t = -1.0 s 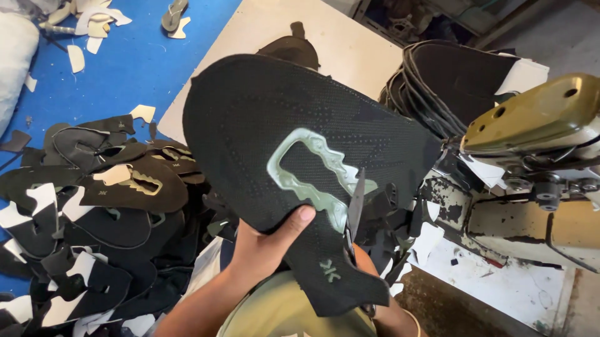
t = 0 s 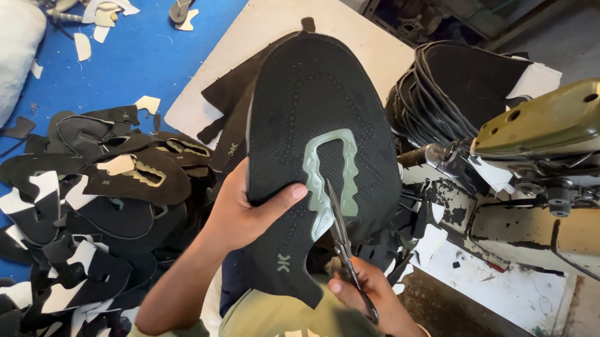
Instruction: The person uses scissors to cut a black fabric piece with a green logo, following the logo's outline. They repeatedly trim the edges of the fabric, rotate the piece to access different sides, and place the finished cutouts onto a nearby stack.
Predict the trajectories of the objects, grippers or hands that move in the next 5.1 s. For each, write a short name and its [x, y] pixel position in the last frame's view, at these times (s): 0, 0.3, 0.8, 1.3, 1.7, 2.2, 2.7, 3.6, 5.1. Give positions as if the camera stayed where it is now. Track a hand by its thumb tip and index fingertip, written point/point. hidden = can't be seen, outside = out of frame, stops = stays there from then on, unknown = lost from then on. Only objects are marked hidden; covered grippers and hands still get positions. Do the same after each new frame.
black fabric shoe upper with green trim: [323, 159] [332, 174] [335, 189] [331, 180] [338, 204] [344, 190] [332, 195] [341, 208] [352, 202]
metal scissors with black handles: [344, 248] [347, 251] [348, 253] [350, 244] [348, 248] [357, 235] [346, 238] [351, 239] [355, 209]
left hand: [301, 194]/[299, 168] [309, 212]/[307, 187] [313, 216]/[316, 187] [306, 205]/[306, 181] [313, 206]/[313, 173] [322, 211]/[319, 174] [312, 199]/[306, 173] [319, 207]/[313, 187] [320, 238]/[325, 194]
right hand: [332, 285]/[336, 281] [334, 288]/[334, 273] [337, 290]/[336, 270] [335, 274]/[338, 274] [336, 288]/[334, 270] [344, 278]/[327, 246] [337, 274]/[330, 256] [347, 284]/[334, 225] [345, 270]/[329, 248]

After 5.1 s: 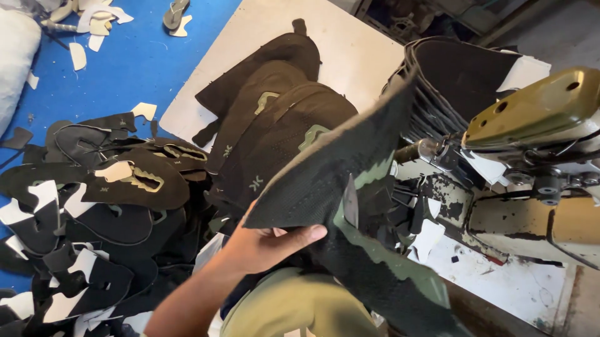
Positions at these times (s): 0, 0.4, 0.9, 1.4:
black fabric shoe upper with green trim: [347, 201] [362, 202] [347, 197] [343, 197]
metal scissors with black handles: [352, 208] [362, 216] [349, 217] [335, 217]
left hand: [317, 237]/[320, 194] [313, 225]/[307, 172] [304, 221]/[297, 188] [312, 215]/[293, 165]
right hand: [343, 268]/[327, 248] [336, 270]/[333, 268] [332, 276]/[331, 259] [351, 283]/[347, 259]

